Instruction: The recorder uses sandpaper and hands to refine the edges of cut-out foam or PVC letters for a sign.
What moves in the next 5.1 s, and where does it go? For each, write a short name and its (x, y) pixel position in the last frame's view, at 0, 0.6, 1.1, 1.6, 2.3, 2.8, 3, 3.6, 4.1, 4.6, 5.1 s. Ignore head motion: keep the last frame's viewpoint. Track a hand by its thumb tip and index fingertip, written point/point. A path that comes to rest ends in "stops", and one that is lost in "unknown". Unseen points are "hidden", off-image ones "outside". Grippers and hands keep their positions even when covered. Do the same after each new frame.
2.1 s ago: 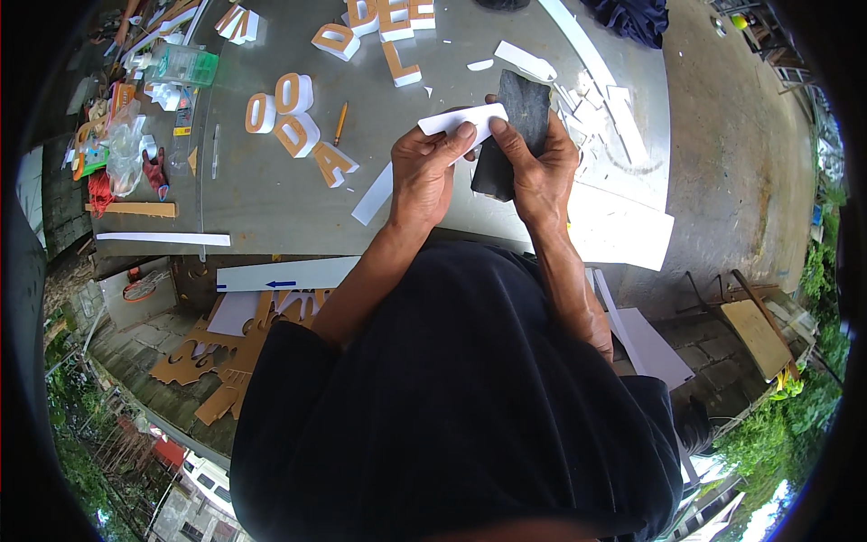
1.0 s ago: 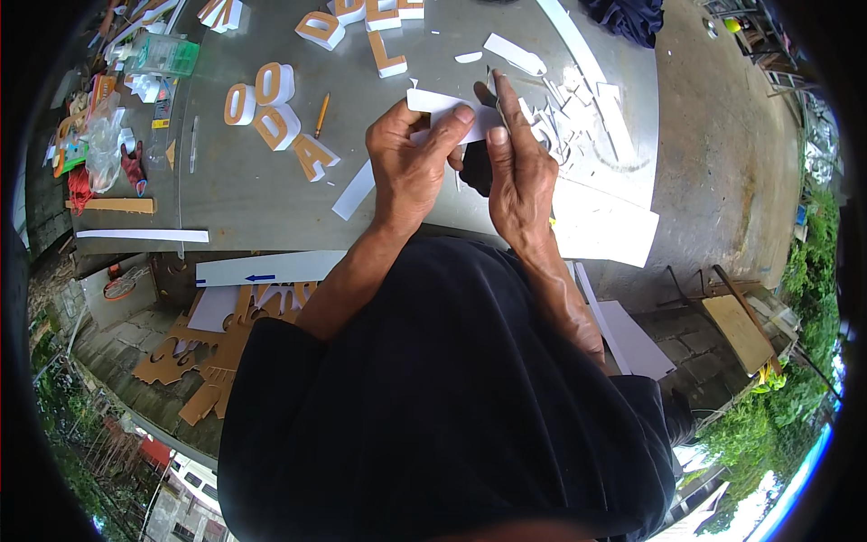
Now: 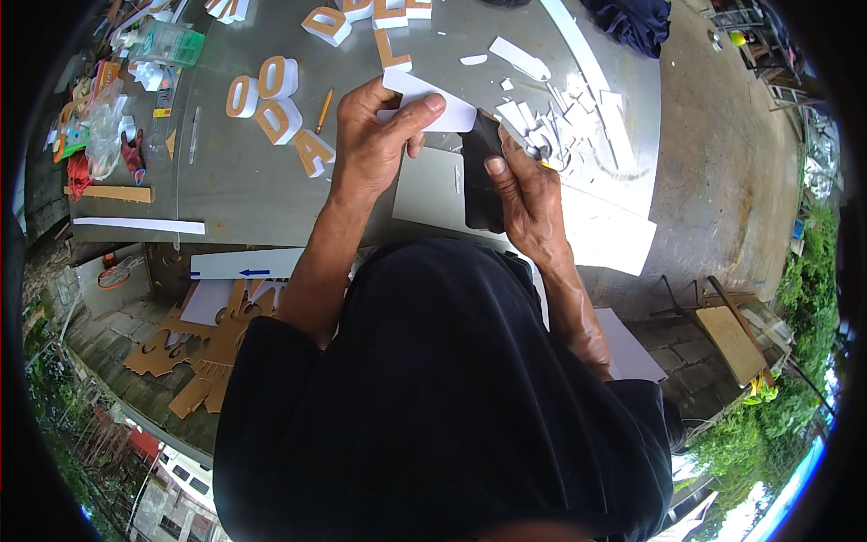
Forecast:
white cut-out foam letter: (431, 106) (426, 110) (417, 108) (452, 127) (454, 142) (451, 132) (451, 136) (444, 145) (428, 134) (439, 140) (450, 135)
black sandpaper sheet: (484, 171) (487, 190) (473, 184) (483, 177) (476, 141) (473, 148) (477, 142) (473, 134) (485, 148) (473, 135) (477, 115)
left hand: (439, 100)/(437, 99) (433, 109)/(434, 107) (426, 102)/(423, 106) (452, 113)/(450, 102) (462, 112)/(460, 116) (466, 104)/(460, 110) (465, 108)/(458, 113) (468, 120)/(459, 123) (451, 111)/(445, 114) (464, 113)/(454, 116) (470, 106)/(464, 112)
right hand: (486, 153)/(485, 102) (491, 180)/(485, 135) (477, 170)/(477, 127) (480, 154)/(474, 148) (480, 133)/(490, 85) (481, 140)/(489, 95) (486, 130)/(487, 89) (478, 129)/(474, 86) (492, 136)/(491, 94) (474, 119)/(471, 72) (481, 112)/(484, 68)

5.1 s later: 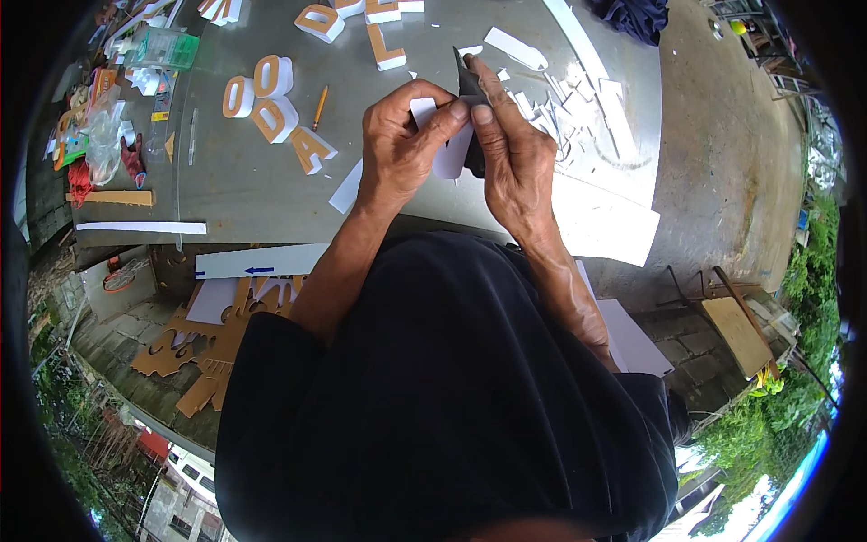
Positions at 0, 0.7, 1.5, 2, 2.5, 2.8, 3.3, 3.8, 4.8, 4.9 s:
white cut-out foam letter: (446, 135) (447, 139) (460, 119) (441, 120) (444, 121) (449, 125) (429, 112) stops
black sandpaper sheet: (473, 115) (487, 129) (505, 135) (492, 177) (484, 186) (491, 194) (490, 195) (479, 169) (497, 177) (488, 172)
left hand: (465, 106)/(460, 113) (462, 117)/(454, 118) (460, 123)/(459, 112) (454, 118)/(455, 101) (460, 111)/(450, 102) (464, 116)/(456, 107) (446, 98)/(436, 90) (444, 105)/(435, 94) (433, 105)/(426, 99) (439, 106)/(432, 100)
right hand: (476, 112)/(478, 67) (476, 111)/(478, 102) (504, 124)/(503, 109) (490, 163)/(485, 133) (486, 174)/(482, 136) (495, 177)/(487, 141) (497, 189)/(483, 149) (480, 164)/(477, 119) (504, 164)/(501, 125) (492, 163)/(488, 119)

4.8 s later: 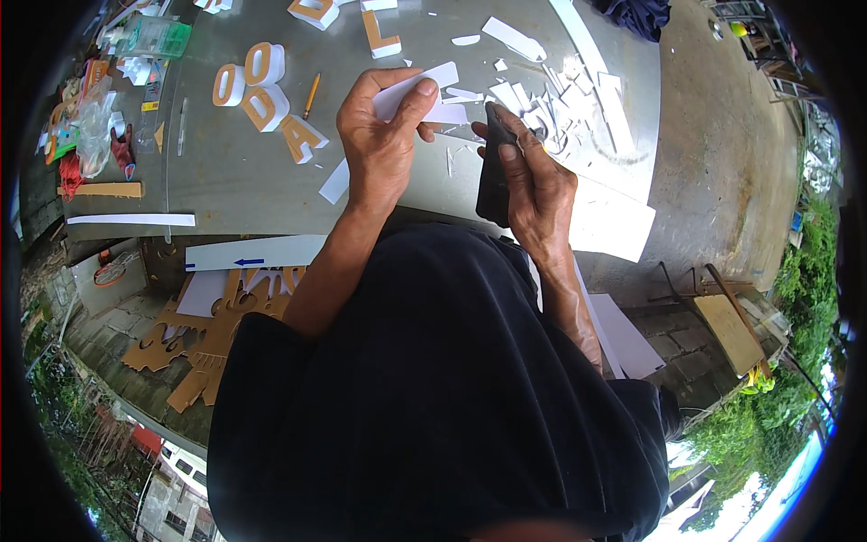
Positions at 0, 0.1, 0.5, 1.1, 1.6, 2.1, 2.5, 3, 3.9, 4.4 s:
white cut-out foam letter: (419, 95) (425, 95) (415, 91) (429, 100) (458, 113) (448, 110) (440, 114) (431, 118) (452, 126) (455, 118)
black sandpaper sheet: (494, 163) (486, 157) (462, 164) (483, 132) (487, 124) (489, 128) (496, 157) (490, 162) (488, 134) (486, 131)
left hand: (430, 86)/(422, 80) (436, 88)/(428, 81) (427, 82)/(417, 77) (442, 83)/(432, 81) (473, 100)/(463, 95) (470, 96)/(459, 92) (465, 102)/(455, 97) (454, 104)/(446, 103) (469, 110)/(459, 106) (472, 106)/(462, 102)
right hand: (502, 149)/(500, 108) (490, 148)/(487, 102) (474, 166)/(468, 115) (488, 111)/(490, 76) (495, 108)/(500, 68) (492, 101)/(485, 66) (497, 135)/(493, 96) (493, 161)/(488, 111) (499, 116)/(497, 76) (502, 119)/(500, 86)

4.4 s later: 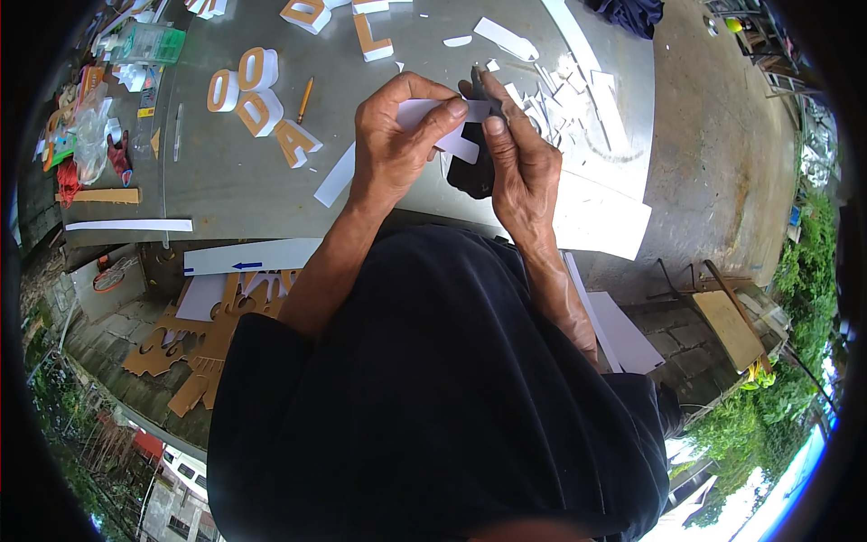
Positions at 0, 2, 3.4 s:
white cut-out foam letter: (444, 125) (446, 144) (444, 149)
black sandpaper sheet: (475, 137) (532, 157) (536, 153)
left hand: (461, 112)/(451, 109) (444, 123)/(459, 126) (447, 128)/(455, 129)
right hand: (491, 125)/(489, 92) (513, 131)/(524, 140) (524, 128)/(532, 126)

